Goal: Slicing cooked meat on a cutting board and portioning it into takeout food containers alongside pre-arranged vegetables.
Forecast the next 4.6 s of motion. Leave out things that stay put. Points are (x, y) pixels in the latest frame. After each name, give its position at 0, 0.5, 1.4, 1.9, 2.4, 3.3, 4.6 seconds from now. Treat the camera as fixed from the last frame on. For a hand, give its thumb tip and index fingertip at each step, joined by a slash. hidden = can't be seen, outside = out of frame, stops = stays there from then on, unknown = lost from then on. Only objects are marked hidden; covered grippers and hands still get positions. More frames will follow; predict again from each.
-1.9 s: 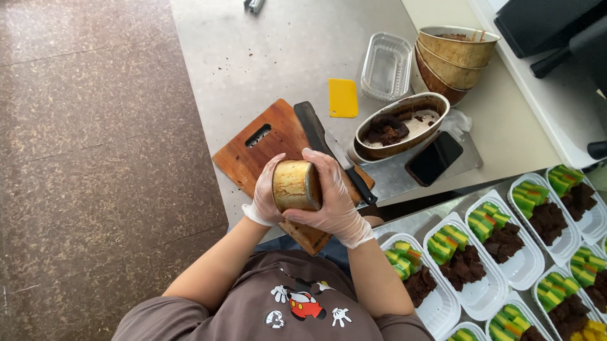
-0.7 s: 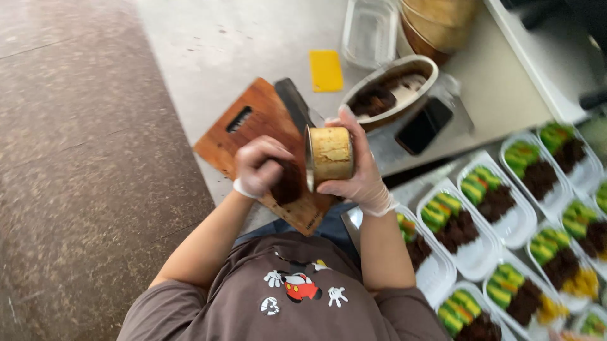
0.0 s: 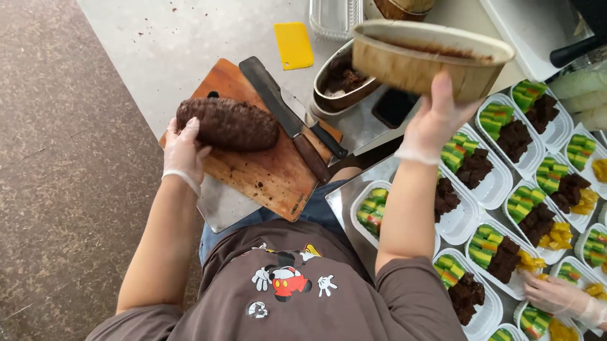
oval metal baking pan: (429, 60) outside outside hidden hidden hidden hidden
long knife with wooden handle: (283, 116) (283, 116) (283, 116) (283, 116) (283, 116) (283, 116) (263, 144)
dark brown cooked loaf: (229, 124) (229, 115) (229, 115) (229, 115) (229, 115) (229, 115) (256, 138)
left hand: (194, 119)/(181, 114) (185, 144)/(163, 122) (213, 134)/(209, 114) (254, 180)/(242, 141) (272, 185)/(263, 151) (264, 162)/(256, 106) (238, 143)/(222, 129)
right hand: (443, 83)/(484, 72) outside (305, 17)/outside (265, 174)/(250, 173) (278, 183)/(274, 180) (301, 144)/(301, 144) (302, 189)/(304, 182)

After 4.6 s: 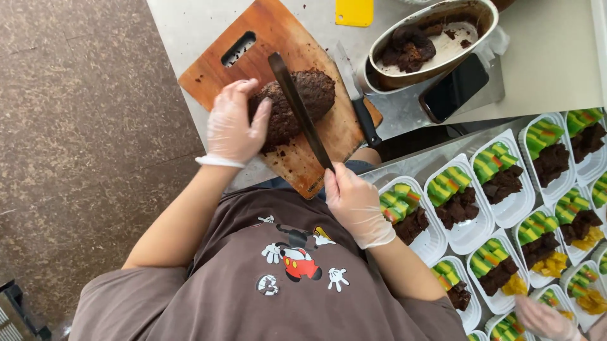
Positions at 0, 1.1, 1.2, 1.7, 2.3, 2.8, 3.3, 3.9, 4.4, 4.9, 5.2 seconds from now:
long knife with wooden handle: (305, 121) (277, 71) (282, 79) (311, 98) (282, 123) (272, 106) (259, 75) (277, 129) (270, 123) (257, 99) (279, 132)
dark brown cooked loaf: (292, 104) (297, 90) (301, 91) stops
left hand: (267, 103)/(253, 82) (277, 104)/(263, 81) (286, 121)/(261, 78) (259, 94)/(296, 88) (256, 97)/(243, 79) (259, 99)/(246, 82) (263, 101)/(250, 81) (260, 113)/(247, 97) (260, 116)/(251, 103) (255, 106)/(246, 93) (253, 109)/(244, 95)
right hand: (328, 173)/(331, 165) (298, 126)/(305, 126) (302, 132)/(310, 132) (329, 142)/(337, 141) (321, 165)/(329, 167) (316, 157)/(323, 157) (290, 125)/(298, 126) (316, 168)/(323, 167) (315, 161)/(322, 162) (290, 144)/(296, 143) (308, 165)/(315, 165)

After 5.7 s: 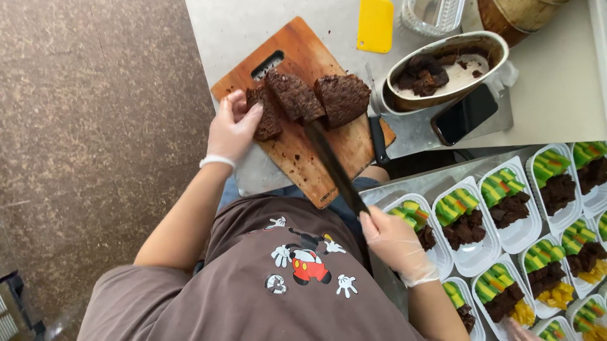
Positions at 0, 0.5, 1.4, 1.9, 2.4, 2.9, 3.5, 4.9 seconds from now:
long knife with wooden handle: (334, 165) (311, 130) (265, 96) (265, 123) (268, 113) (260, 130) (289, 139) (304, 179)
left hand: (258, 108)/(243, 95) (252, 113)/(248, 105) (256, 125)/(253, 114) (253, 122)/(248, 112) (246, 125)/(242, 113) (238, 117)/(240, 116) (252, 117)/(244, 110) unknown
right hand: (361, 218)/(366, 223) (326, 178)/(324, 170) (292, 143)/(295, 139) (293, 164)/(298, 162) (292, 156)/(301, 156) (288, 171)/(295, 168) (314, 182)/(321, 182) (295, 177)/(282, 162)

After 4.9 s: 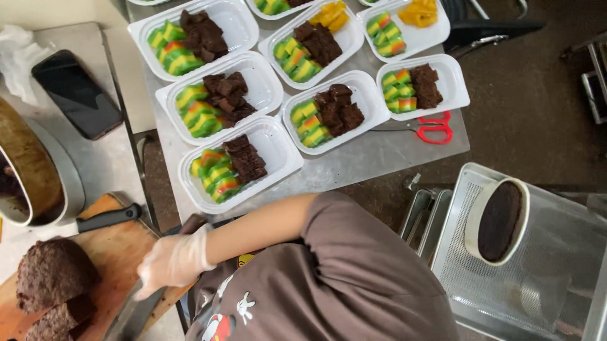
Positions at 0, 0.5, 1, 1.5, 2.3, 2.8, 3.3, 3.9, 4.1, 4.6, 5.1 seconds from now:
long knife with wooden handle: (140, 305) (129, 309) hidden hidden hidden hidden (133, 290) (160, 294) (125, 255) (105, 302) (111, 289)
bunch of dark brown loaf pieces: hidden (77, 318) (303, 96) (487, 48) (451, 19) (461, 7) stops
bunch of dark brown loaf pieces: hidden hidden hidden hidden hidden hidden hidden (99, 288) (109, 290) (142, 293) (140, 293)
right hand: (157, 285)/(134, 304) (104, 288)/(74, 268) (307, 101)/(304, 80) (492, 43)/(497, 21) (454, 35)/(464, 7) (381, 25)/outside (214, 267)/(167, 267) (224, 251)/(181, 242) (210, 248)/(185, 238) (180, 272)/(170, 266) (178, 259)/(178, 252)

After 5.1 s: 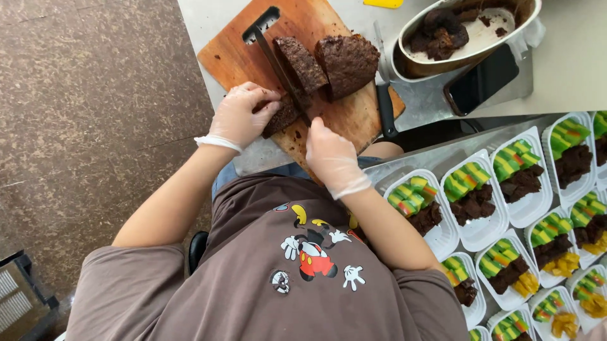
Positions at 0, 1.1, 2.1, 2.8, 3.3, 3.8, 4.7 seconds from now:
long knife with wooden handle: (287, 83) (267, 100) (406, 139) (390, 144) (359, 122) (393, 160) hidden
bunch of dark brown loaf pieces: (286, 112) (289, 112) (295, 111) (327, 119) (270, 135) (389, 152) (511, 334)
left hand: (276, 108)/(276, 100) (264, 122)/(262, 115) (310, 114)/(301, 102) (335, 129)/(336, 113) (281, 127)/(280, 121) (405, 140)/(402, 133) (506, 331)/(535, 310)
right hand: (313, 139)/(320, 137) (298, 152)/(303, 148) (389, 176)/(385, 165) (369, 171)/(364, 162) (331, 146)/(342, 138) (415, 160)/(401, 132) (532, 340)/(522, 317)

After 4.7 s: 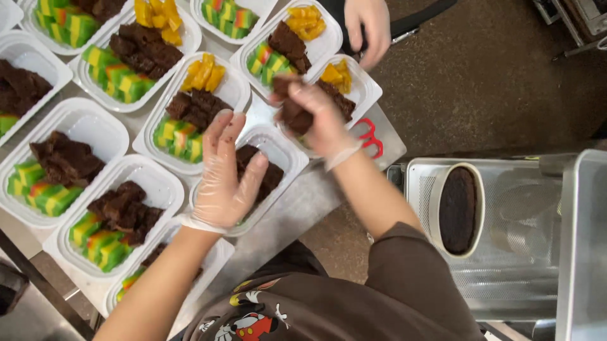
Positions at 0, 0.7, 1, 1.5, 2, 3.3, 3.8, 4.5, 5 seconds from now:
bunch of dark brown loaf pieces: (293, 104) (337, 78) (340, 76) (344, 79) (345, 80) (337, 83) (335, 70) (332, 76) (318, 71)
left hand: (265, 160)/(235, 114) (329, 71)/(335, 56) (328, 73)/(339, 52) (332, 70)/(337, 64) (327, 71)/(328, 68) (321, 79)/(331, 69) (337, 98)/(334, 96) (336, 117)/(331, 103) (210, 142)/(211, 121)
right hand: (295, 85)/(276, 77) (344, 80)/(330, 56) (347, 77)/(344, 61) (356, 80)/(358, 66) (357, 82)/(353, 56) (347, 87)/(348, 68) (342, 84)/(344, 69) (348, 75)/(352, 71) (347, 77)/(338, 70)

